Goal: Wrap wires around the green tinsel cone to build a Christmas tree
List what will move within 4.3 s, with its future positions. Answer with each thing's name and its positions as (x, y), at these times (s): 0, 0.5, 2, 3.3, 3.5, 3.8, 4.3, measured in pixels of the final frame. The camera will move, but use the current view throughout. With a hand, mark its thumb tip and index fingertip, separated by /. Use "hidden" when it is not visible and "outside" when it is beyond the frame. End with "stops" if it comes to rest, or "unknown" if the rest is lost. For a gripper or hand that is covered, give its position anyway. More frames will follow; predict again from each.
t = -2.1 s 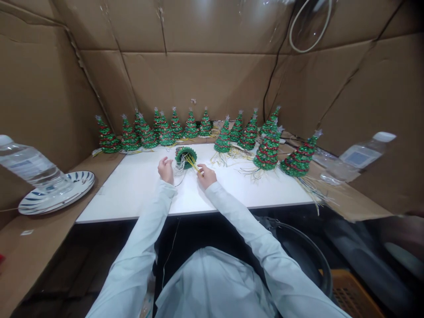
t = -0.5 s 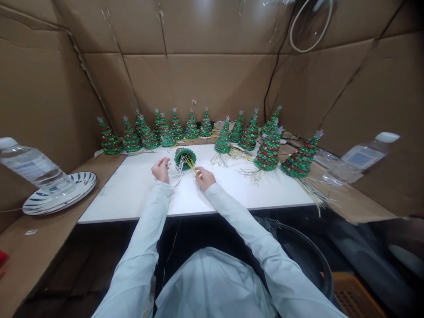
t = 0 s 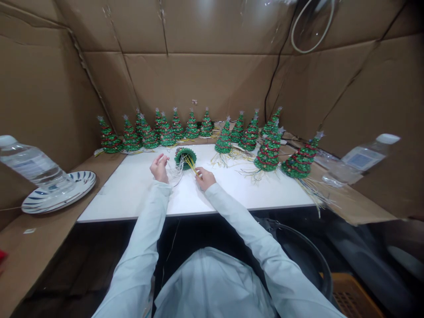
left hand: (167, 157)/(163, 154) (168, 156)/(162, 153) (181, 166)/(183, 167) (190, 164)/(193, 165) stops
right hand: (197, 177)/(194, 170) (197, 176)/(195, 169) (189, 173)/(190, 170) (189, 170)/(190, 169) (188, 171)/(188, 170) (190, 170)/(189, 171) (193, 170)/(195, 172)

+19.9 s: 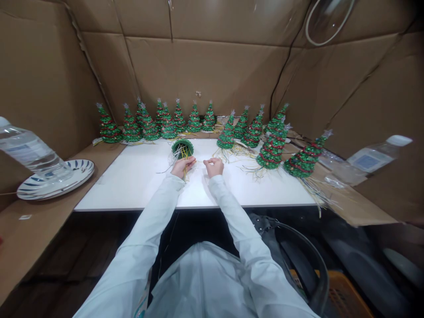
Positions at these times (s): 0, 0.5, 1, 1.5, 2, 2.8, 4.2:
right hand: (205, 161)/(205, 163) (210, 160)/(209, 162) (216, 159)/(218, 153) (187, 168)/(188, 168) (198, 163)/(197, 166) (206, 165)/(206, 167) (189, 166)/(188, 168)

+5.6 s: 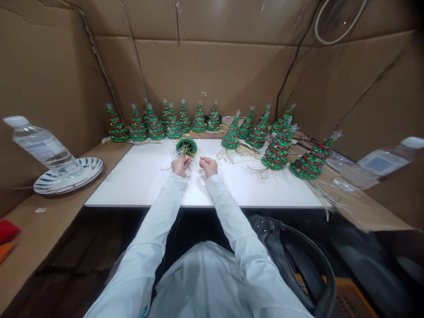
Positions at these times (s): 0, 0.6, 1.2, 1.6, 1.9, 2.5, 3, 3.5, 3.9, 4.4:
left hand: (189, 157)/(187, 156) (191, 155)/(190, 154) (195, 158)/(195, 157) (195, 159)/(194, 158) (195, 159)/(193, 158) (194, 158)/(193, 158) (195, 161)/(194, 160) (199, 161)/(195, 160) (194, 157)/(198, 159) (192, 155)/(199, 157)
right hand: (199, 162)/(198, 165) (193, 169)/(194, 169) (197, 164)/(197, 166) (197, 166)/(197, 167) (199, 166)/(199, 168) (213, 159)/(212, 154) (191, 162)/(189, 161) (201, 158)/(197, 163) (206, 157)/(202, 159) (192, 168)/(191, 171)

